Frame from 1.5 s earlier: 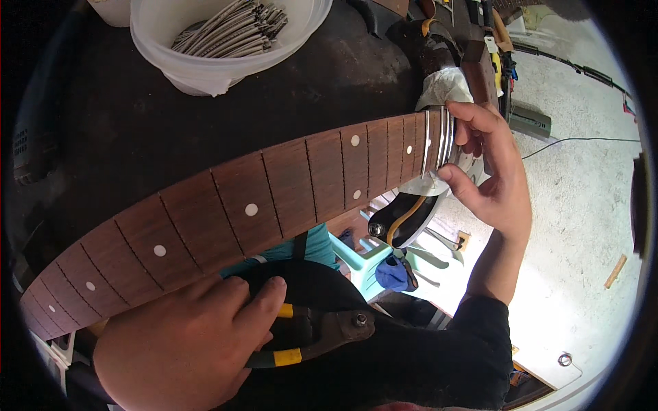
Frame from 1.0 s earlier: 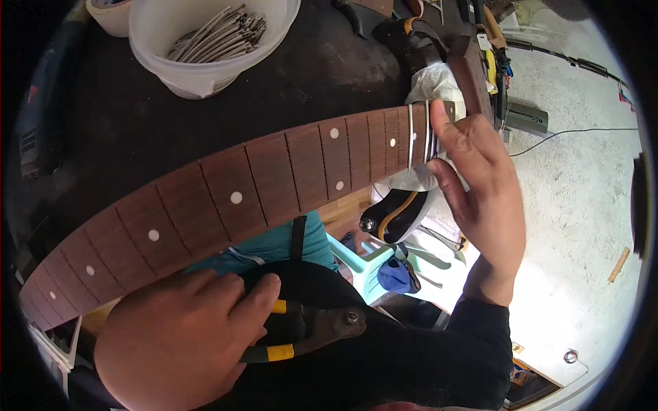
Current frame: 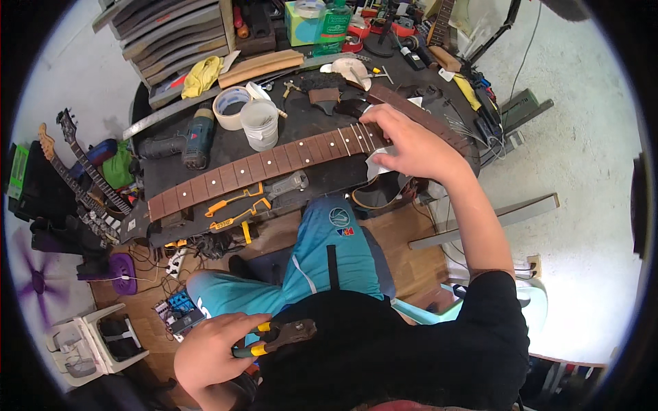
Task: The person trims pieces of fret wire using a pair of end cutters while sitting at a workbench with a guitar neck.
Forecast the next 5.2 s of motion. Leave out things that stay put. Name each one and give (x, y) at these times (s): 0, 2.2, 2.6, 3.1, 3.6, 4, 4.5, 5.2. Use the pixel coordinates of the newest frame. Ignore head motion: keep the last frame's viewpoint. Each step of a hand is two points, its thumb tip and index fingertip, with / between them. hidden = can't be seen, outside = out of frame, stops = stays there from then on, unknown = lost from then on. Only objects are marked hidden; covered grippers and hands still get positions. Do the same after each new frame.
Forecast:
green and yellow handled cutters: (271, 336) (263, 321) (263, 324) (260, 321) (256, 312) (248, 308) (118, 287) (111, 280)
fret wire piece: hidden hidden hidden (437, 86) (432, 118) (430, 119) (430, 119) hidden
left hand: (255, 356)/(267, 319) (264, 339)/(262, 305) (264, 345)/(259, 310) (261, 339)/(261, 304) (261, 330)/(258, 294) (255, 329)/(249, 295) (121, 289)/(133, 258) (150, 308)/(122, 249)
right hand: (379, 156)/(367, 120) (439, 125)/(440, 114) (370, 152)/(364, 129) (451, 85)/(448, 81) (440, 113)/(443, 112) (439, 110)/(443, 111) (439, 106)/(440, 109) (435, 101)/(436, 87)

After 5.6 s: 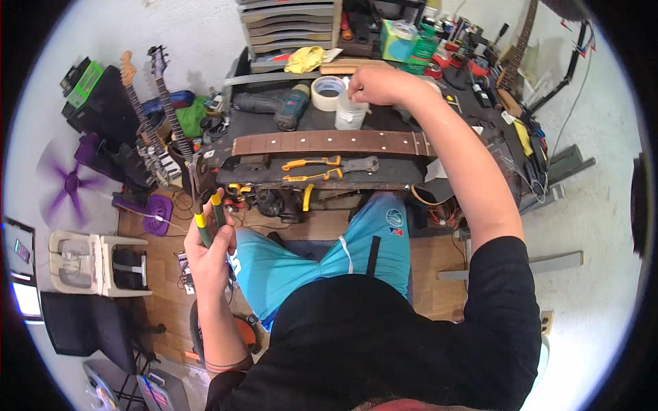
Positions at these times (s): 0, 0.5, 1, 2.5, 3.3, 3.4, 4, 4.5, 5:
green and yellow handled cutters: (206, 206) (193, 229) (227, 203) (300, 234) (314, 238) (313, 239) (296, 230) (311, 235) (312, 236)
fret wire piece: hidden hidden (378, 87) (341, 197) stops
left hand: (230, 225)/(215, 191) (215, 247)/(205, 217) (256, 228)/(248, 195) (294, 256)/(302, 207) (300, 261)/(309, 211) (300, 262)/(309, 212) (305, 248)/(294, 214) (302, 256)/(304, 208) (300, 258)/(307, 209)
right hand: (358, 98)/(355, 96) (358, 99)/(361, 97) (394, 86)/(396, 85) (348, 202)/(343, 197) (347, 203)/(343, 197) (347, 205)/(341, 198) (349, 199)/(347, 195) (345, 199)/(341, 195) (344, 201)/(340, 195)

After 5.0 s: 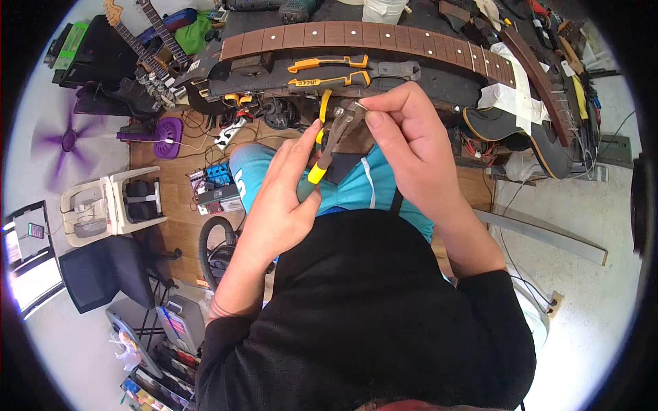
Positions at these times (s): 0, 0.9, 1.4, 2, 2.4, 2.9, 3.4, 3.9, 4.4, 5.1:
green and yellow handled cutters: (324, 159) (284, 144) (283, 147) (285, 147) (293, 146) (246, 152) (195, 167) (267, 155) (272, 156) (280, 153)
fret wire piece: (363, 106) (359, 109) (360, 108) (359, 111) (362, 106) (396, 96) (411, 101) (395, 101) (392, 100) (384, 108)
left hand: (307, 187)/(319, 124) (301, 161)/(285, 123) (299, 165)/(287, 121) (297, 167)/(291, 126) (280, 172)/(278, 109) (283, 163)/(273, 142) (234, 157)/(200, 121) (290, 171)/(264, 149) (296, 169)/(267, 144) (277, 162)/(262, 138)
right hand: (370, 117)/(363, 109) (369, 118)/(367, 114) (369, 117)/(360, 112) (369, 116)/(351, 114) (372, 116)/(360, 109) (405, 104)/(396, 97) (420, 108)/(411, 101) (401, 109)/(390, 104) (401, 106)/(389, 100) (392, 113)/(381, 107)

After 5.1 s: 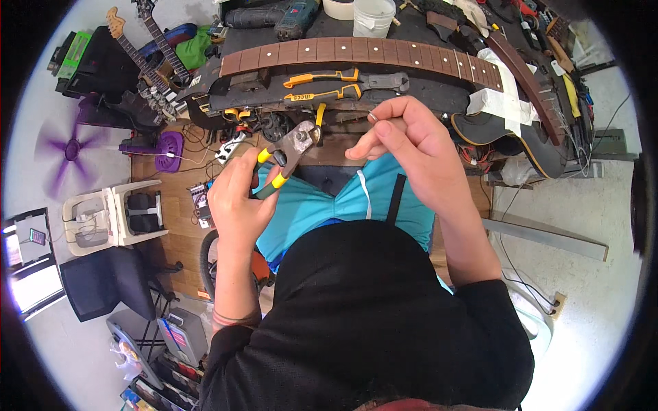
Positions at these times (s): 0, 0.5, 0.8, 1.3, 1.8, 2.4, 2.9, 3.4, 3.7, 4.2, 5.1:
green and yellow handled cutters: (278, 164) (284, 162) (285, 163) (291, 163) (288, 163) (241, 166) (116, 347) outside outside outside outside
fret wire piece: (373, 118) (355, 125) (359, 119) (359, 127) (360, 118) (379, 111) (382, 110) (381, 125) (393, 146) (381, 171) hidden
left hand: (275, 174)/(261, 151) (278, 170)/(264, 150) (279, 172)/(264, 154) (284, 174)/(268, 156) (283, 174)/(267, 155) (268, 179)/(261, 166) outside/(195, 384) outside/(254, 7) (312, 3)/outside (309, 18)/outside (321, 26)/outside
right hand: (381, 122)/(371, 117) (366, 135)/(364, 129) (373, 123)/(371, 114) (360, 131)/(360, 121) (375, 129)/(378, 117) (390, 107)/(384, 107) (391, 116)/(397, 112) (384, 128)/(386, 123) (398, 146)/(403, 142) (385, 177)/(377, 170) (395, 163)/(393, 160)

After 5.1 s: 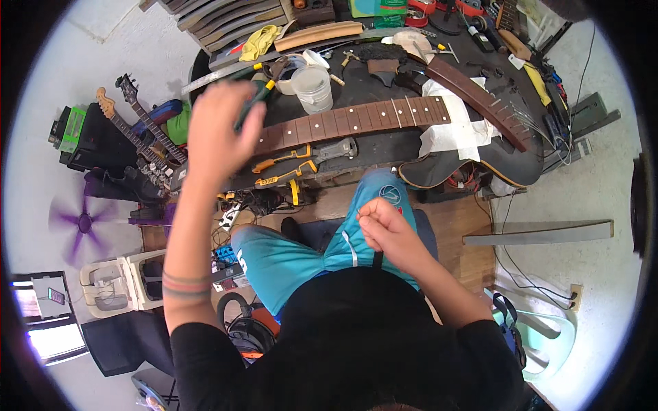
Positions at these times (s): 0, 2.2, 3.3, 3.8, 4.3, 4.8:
orange and black handled end nippers: (305, 160) (257, 232) (258, 237) (261, 234) (267, 236) (267, 235)
left hand: (266, 116)/(253, 91) (243, 246)/(236, 207) (234, 243)/(230, 206) (236, 242)/(230, 204) (239, 250)/(234, 206) (239, 251)/(235, 204)
right hand: (360, 222)/(358, 220) (324, 237)/(331, 231) (324, 239)/(332, 234) (326, 238)/(335, 232) (328, 235)/(337, 233) (329, 234)/(338, 233)

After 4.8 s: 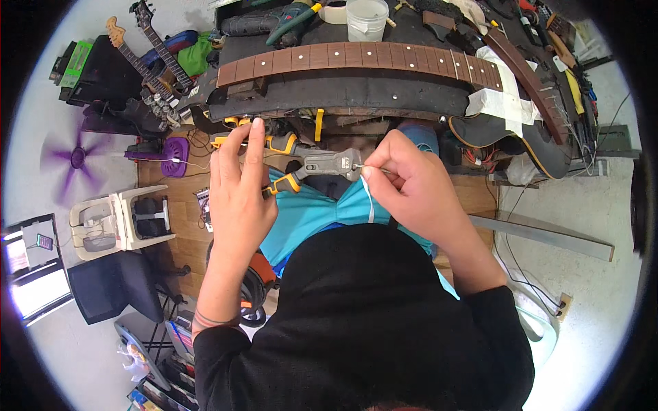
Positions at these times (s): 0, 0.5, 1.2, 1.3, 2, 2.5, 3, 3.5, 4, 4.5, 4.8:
green and yellow handled cutters: (306, 8) (306, 8) (306, 8) (306, 8) (306, 8) (306, 8) (306, 8) (306, 8) (306, 8) outside outside
orange and black handled end nippers: (290, 162) (293, 167) (333, 187) (333, 187) (326, 185) (313, 177) (318, 109) (336, 89) (340, 86) stops
fret wire piece: (367, 166) (370, 163) (362, 144) (363, 140) (342, 125) (316, 108) (411, 108) hidden hidden hidden hidden
left hand: (251, 179)/(260, 120) (262, 189)/(272, 135) (339, 206)/(330, 196) (344, 210)/(339, 197) (345, 205)/(340, 198) (332, 200)/(325, 195) (321, 135)/(299, 100) (326, 109)/(335, 82) (302, 73)/(306, 50) (291, 15)/(281, 7) outside
right hand: (368, 171)/(377, 171) (370, 170)/(381, 165) (369, 133)/(369, 131) (371, 127)/(370, 127) (348, 108)/(355, 107) (310, 94)/(319, 91) (420, 120)/(416, 113) (399, 154)/(392, 153) (398, 166)/(398, 165) (408, 182)/(410, 180) (417, 172)/(420, 170)

